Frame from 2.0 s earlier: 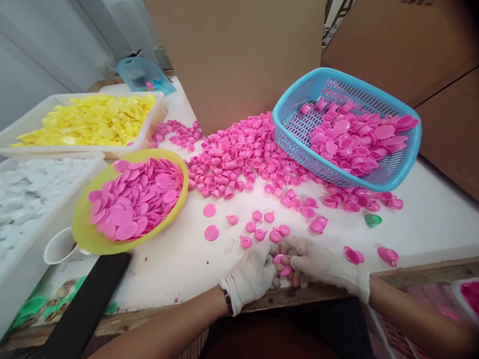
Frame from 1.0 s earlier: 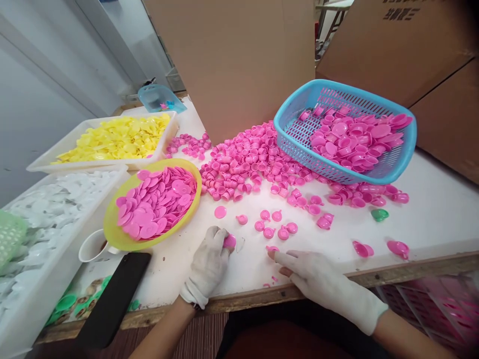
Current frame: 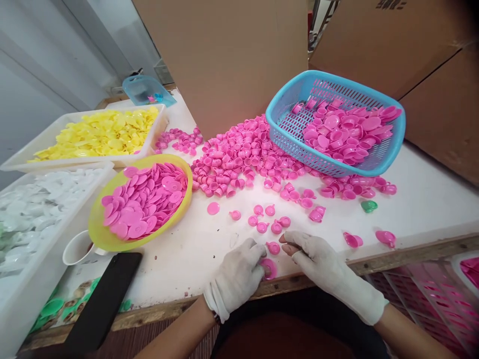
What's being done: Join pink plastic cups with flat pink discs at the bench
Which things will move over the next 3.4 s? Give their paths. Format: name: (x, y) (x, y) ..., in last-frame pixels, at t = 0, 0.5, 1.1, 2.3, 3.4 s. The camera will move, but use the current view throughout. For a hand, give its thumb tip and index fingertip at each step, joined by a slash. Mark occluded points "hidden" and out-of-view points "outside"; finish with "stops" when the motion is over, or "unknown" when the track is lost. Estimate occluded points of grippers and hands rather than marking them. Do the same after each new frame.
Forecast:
flat pink disc: (269, 268) (284, 262) (273, 244) hidden hidden
flat pink disc: (213, 208) (213, 208) (213, 208) hidden (285, 240)
small pink cup: (284, 221) (284, 221) (284, 221) (284, 221) (290, 248)
left hand: (260, 265)/(265, 263) (268, 259)/(277, 271) (281, 249)/(271, 247) unknown
right hand: (288, 247)/(288, 255) (284, 253)/(283, 260) (278, 249)/(277, 252) (304, 214)/(292, 202) (290, 241)/(291, 244)

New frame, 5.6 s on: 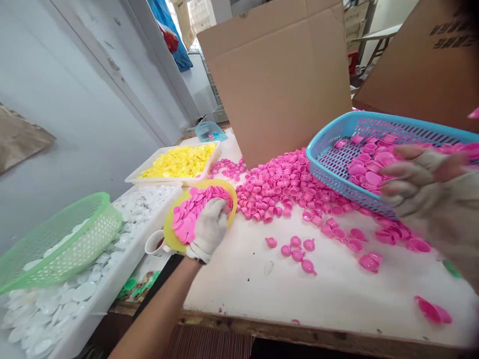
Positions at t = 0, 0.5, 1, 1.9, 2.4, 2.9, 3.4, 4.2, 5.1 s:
small pink cup: (308, 266) (318, 268) (328, 269) (334, 281) (342, 287) (347, 302) (347, 301) hidden hidden
small pink cup: (297, 255) (297, 255) (297, 255) (297, 255) (297, 255) (297, 255) (297, 255) (315, 257) (324, 269)
flat pink disc: hidden hidden hidden (271, 279) (362, 303) (342, 290) (340, 290) hidden hidden
flat pink disc: hidden hidden hidden (266, 253) (266, 253) (266, 253) (266, 253) (269, 255) (327, 282)
left hand: (228, 210)/(232, 205) (229, 214)/(234, 207) (215, 209)/(219, 205) (272, 271)/(284, 263) (315, 297)/(320, 288) (345, 291)/(338, 291) (351, 302)/(339, 292) (269, 256)/(268, 259) (326, 268)/(321, 270)
right hand: (398, 180)/(374, 169) (303, 259)/(292, 251) (333, 259)/(320, 242) (338, 283)/(330, 283) (366, 304)/(381, 326) (352, 291)/(351, 297) (347, 294)/(350, 295) (333, 267)/(316, 251) (324, 271)/(324, 273)

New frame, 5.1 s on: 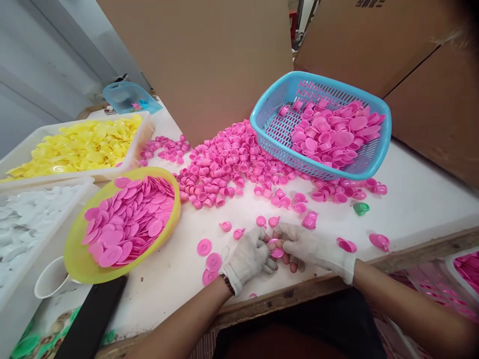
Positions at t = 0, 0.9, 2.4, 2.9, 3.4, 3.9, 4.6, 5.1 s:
small pink cup: (225, 226) (225, 226) (225, 226) (225, 226) (225, 226) (225, 226) (260, 235) (267, 247)
small pink cup: (239, 233) (239, 233) (256, 245) (270, 256) (272, 257) hidden hidden hidden
small pink cup: (274, 244) (278, 259) hidden hidden hidden hidden hidden hidden
flat pink disc: (204, 247) (204, 247) (273, 249) (268, 247) (268, 250) hidden hidden hidden
flat pink disc: (214, 262) (214, 262) (214, 262) (214, 262) (214, 262) (213, 263) (260, 252) (272, 255)
left hand: (276, 241)/(271, 244) (282, 267)/(273, 254) (259, 249)/(260, 243) (273, 245)/(265, 247) (273, 261)/(269, 251) (210, 263)/(211, 259) (247, 255)/(258, 250) (274, 246)/(267, 247)
right hand: (274, 244)/(274, 246) (271, 257)/(273, 256) (274, 248)/(275, 252) (266, 251)/(268, 250) (263, 255)/(270, 256) (265, 228)/(252, 209) (268, 246)/(269, 254) (274, 248)/(275, 251)

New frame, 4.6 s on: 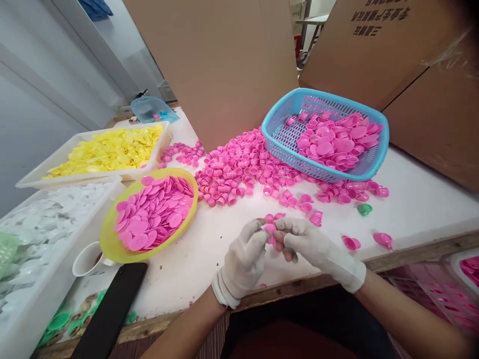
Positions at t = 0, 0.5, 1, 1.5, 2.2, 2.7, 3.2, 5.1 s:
small pink cup: (270, 228) (276, 242) (281, 249) (297, 200) hidden hidden hidden hidden
small pink cup: (269, 218) (269, 218) (269, 218) (269, 218) (282, 238) (281, 235) (283, 236) hidden
flat pink disc: (271, 239) (280, 249) (277, 241) (292, 197) hidden hidden hidden hidden
flat pink disc: (225, 266) (225, 266) (225, 266) (225, 266) (266, 249) (286, 243) (287, 243) hidden
left hand: (260, 241)/(269, 236) (283, 239)/(276, 241) (285, 247)/(277, 241) (249, 247)/(250, 241) (257, 253)/(265, 258) (284, 235)/(281, 237) (289, 239)/(281, 234) (168, 205)/(173, 203)
right hand: (278, 235)/(279, 243) (282, 241)/(283, 244) (277, 241)/(280, 245) (308, 209)/(305, 199) (288, 241)/(278, 240) (288, 235)/(289, 239) (281, 235)/(281, 236) (285, 228)/(275, 215)

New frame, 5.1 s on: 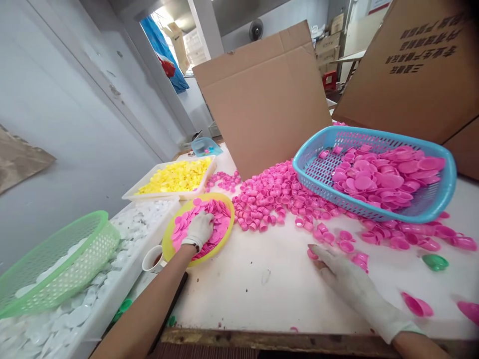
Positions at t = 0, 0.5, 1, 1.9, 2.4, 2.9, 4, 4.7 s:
small pink cup: (313, 253) (320, 261) (330, 269) (325, 264) (324, 265) (323, 274) hidden hidden
flat pink disc: hidden (284, 247) (321, 270) (321, 260) (320, 262) (320, 265) hidden hidden
left hand: (211, 222)/(214, 221) (273, 248)/(283, 248) (318, 260)/(314, 260) (328, 265)/(316, 259) (326, 269)/(317, 258) (326, 273)/(317, 264) (284, 225)/(283, 215) (289, 239)/(294, 235)
right hand: (321, 264)/(309, 248) (316, 260)/(311, 271) (330, 270)/(332, 275) (324, 263)/(327, 270) (323, 267)/(330, 274) (323, 272)/(327, 278) (311, 264)/(298, 259) (307, 262)/(300, 247)

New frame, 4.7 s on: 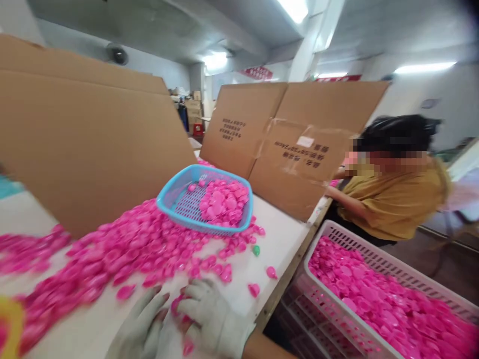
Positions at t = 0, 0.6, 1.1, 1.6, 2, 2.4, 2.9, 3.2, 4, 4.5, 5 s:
small pink cup: hidden (182, 357) (182, 357) (182, 357) (182, 357) (182, 357) outside outside outside stops
small pink cup: hidden hidden hidden hidden hidden (219, 339) (218, 335) (218, 333) (227, 333) stops
left hand: (157, 312)/(165, 301) (170, 321)/(178, 318) (185, 321)/(191, 324) (185, 339)/(180, 347) outside outside outside outside (196, 317)/(202, 307) (200, 302)/(202, 298) (182, 305)/(190, 299)
right hand: (181, 329)/(171, 314) (212, 310)/(204, 308) (218, 325)/(209, 321) (227, 328)/(212, 323) (208, 300)/(199, 299) (219, 307)/(220, 317) (201, 357)/outside (221, 337)/(207, 336) (256, 300)/(250, 297) (241, 302)/(236, 302) (201, 300)/(190, 302)

